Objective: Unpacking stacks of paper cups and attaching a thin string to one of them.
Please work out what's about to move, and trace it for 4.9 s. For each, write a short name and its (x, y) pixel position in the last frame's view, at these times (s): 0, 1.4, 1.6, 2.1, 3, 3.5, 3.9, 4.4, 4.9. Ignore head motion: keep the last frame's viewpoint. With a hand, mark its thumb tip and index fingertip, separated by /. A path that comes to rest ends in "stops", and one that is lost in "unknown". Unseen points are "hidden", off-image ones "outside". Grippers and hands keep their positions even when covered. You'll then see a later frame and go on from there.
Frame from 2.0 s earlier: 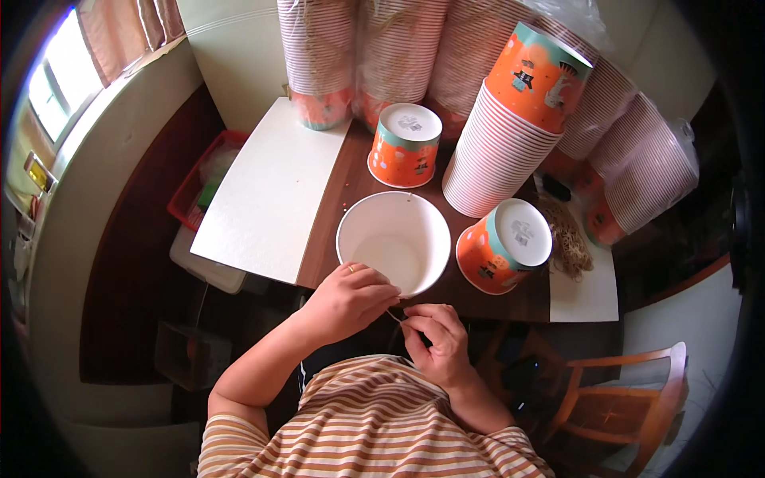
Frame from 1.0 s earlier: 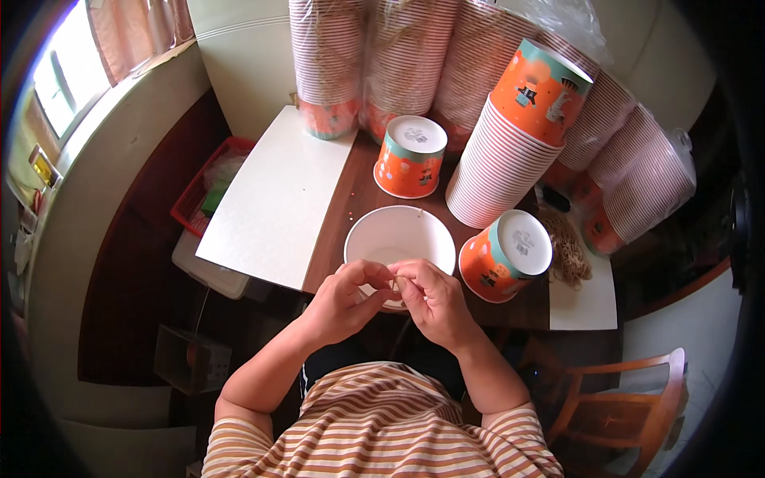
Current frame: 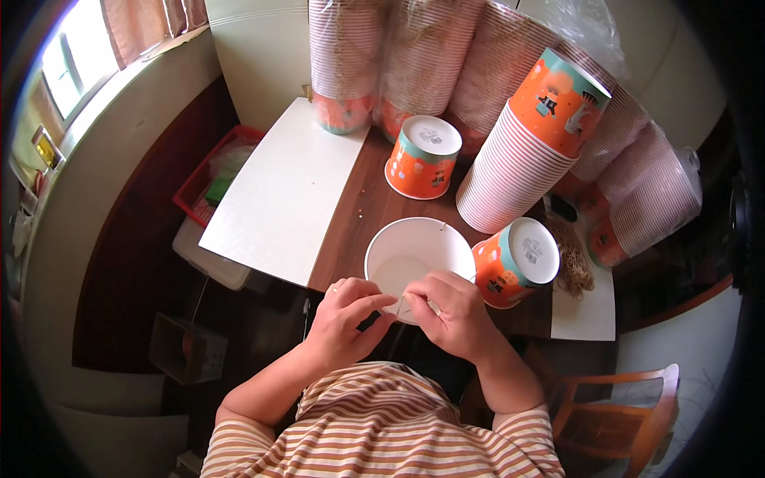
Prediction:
orange paper cup with white inside: (420, 265) (429, 278) (434, 281) (432, 274) (432, 277) (432, 268) (405, 253) (383, 257) (381, 258)
thin tan string: (399, 305) (394, 299) (391, 302) (393, 289) (404, 306) (406, 288) (391, 278) (375, 284) (380, 283)
left hand: (386, 316)/(390, 299) (392, 302)/(399, 303) (397, 313)/(406, 312) (389, 307)/(395, 305) (384, 324)/(386, 317) (381, 318)/(381, 313) (377, 320)/(376, 315) (374, 326)/(372, 320) (374, 331)/(372, 322)
right hand: (413, 294)/(414, 291) (404, 298)/(404, 291) (395, 291)/(393, 283) (404, 316)/(409, 310) (408, 336)/(411, 331) (403, 329)/(406, 316) (400, 312)/(394, 309) (395, 316)/(384, 311) (393, 323)/(382, 317)

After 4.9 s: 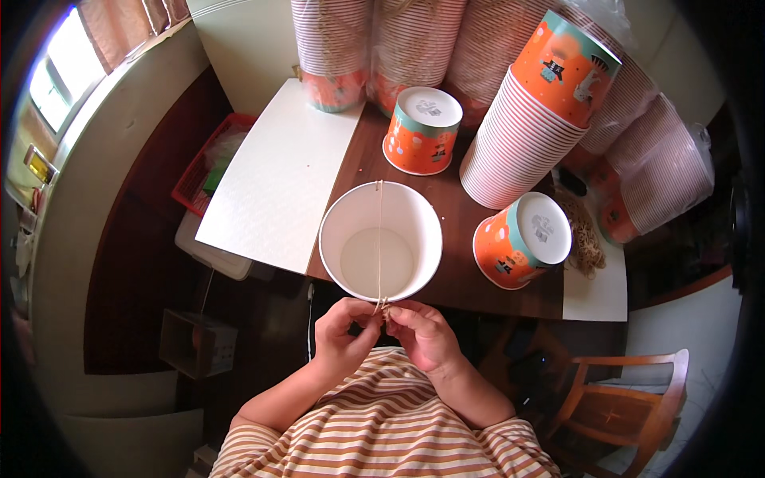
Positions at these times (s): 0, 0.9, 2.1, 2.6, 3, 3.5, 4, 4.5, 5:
left hand: (377, 319)/(374, 310) (373, 321)/(372, 319) (363, 310)/(366, 309) (368, 315)/(367, 305) (375, 316)/(374, 310) (371, 313)/(371, 308) (364, 310)/(364, 310) stops

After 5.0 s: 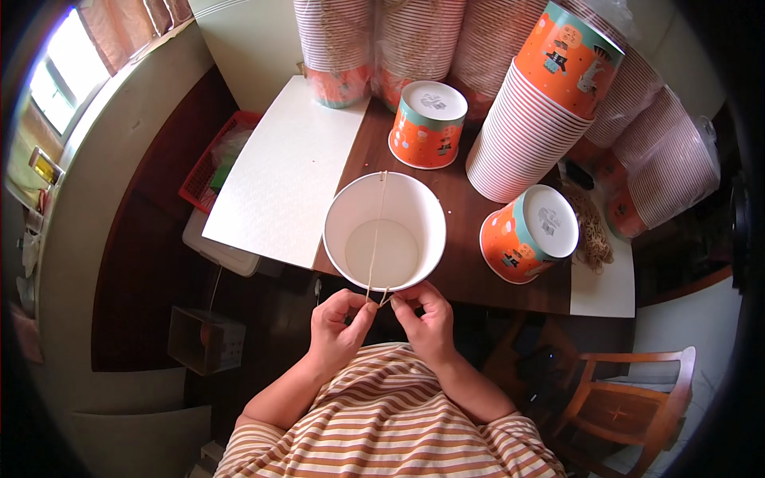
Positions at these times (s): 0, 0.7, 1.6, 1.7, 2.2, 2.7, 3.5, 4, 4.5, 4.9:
thin tan string: (372, 263) (371, 265) (357, 262) (356, 263) (354, 263) (355, 264) (356, 264) (358, 263) stops
left hand: (370, 304)/(369, 310) (371, 306)/(364, 308) (360, 317)/(360, 309) (372, 317)/(376, 302) (376, 313)/(378, 303) (379, 318)/(380, 306) (378, 319)/(383, 310) (377, 319)/(382, 311) (377, 323)/(384, 316) (377, 322)/(382, 319)
right hand: (393, 299)/(396, 294) (380, 314)/(378, 308) (394, 296)/(389, 296) (393, 299)/(386, 296) (386, 307)/(387, 303) (384, 305)/(386, 300) (391, 303)/(388, 299) (389, 305)/(383, 300) (392, 294)/(383, 290) (390, 287)/(379, 287)

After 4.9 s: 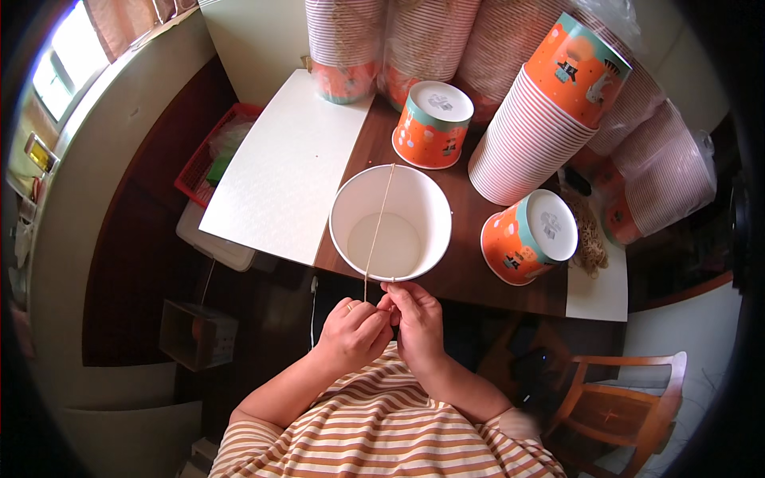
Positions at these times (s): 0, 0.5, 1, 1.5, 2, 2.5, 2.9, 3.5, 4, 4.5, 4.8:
orange paper cup with white inside: (391, 223) (390, 223) (393, 242) (406, 243) (435, 218) (434, 222) (433, 227) (437, 232) (424, 169) (350, 173) (350, 171)
thin tan string: (369, 261) (369, 256) (363, 260) (363, 258) (402, 256) (380, 264) (387, 264) (393, 276) (390, 239) (341, 227) (399, 180)
left hand: (381, 321)/(386, 318) (372, 321)/(369, 306) (338, 228)/(334, 206) (348, 263)/(347, 213) (411, 306)/(419, 287) (358, 257)/(362, 236) (368, 225)/(382, 227) (365, 222)/(376, 227) (375, 258)/(380, 237) (332, 238)/(328, 223) (336, 203)/(328, 165)
right hand: (395, 286)/(384, 286) (404, 285)/(391, 287) (440, 262)/(431, 256) (460, 273)/(464, 258) (463, 275)/(478, 277) (455, 289)/(471, 288) (445, 294)/(463, 294) (452, 303)/(475, 304) (478, 215)/(489, 205) (382, 181)/(371, 173) (412, 181)/(408, 169)

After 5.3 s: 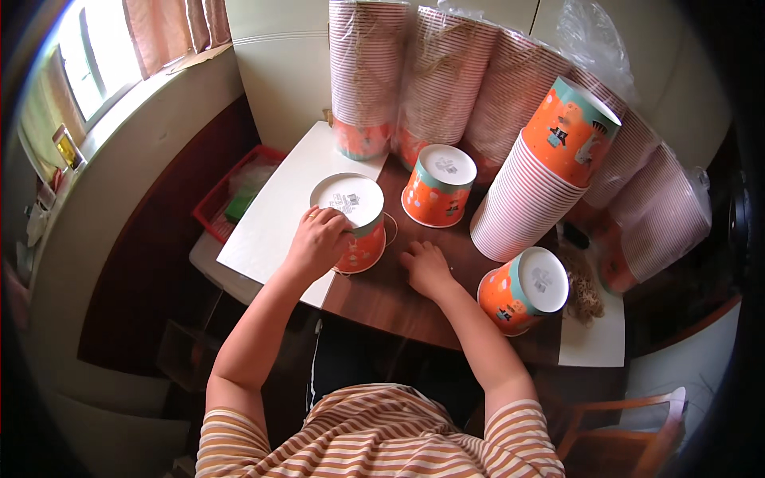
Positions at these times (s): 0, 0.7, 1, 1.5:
thin tan string: (396, 229) (396, 259) (397, 258) (394, 250)
right hand: (414, 267)/(403, 258) (409, 263)/(400, 256) (408, 263)/(406, 259) (393, 268)/(391, 261)

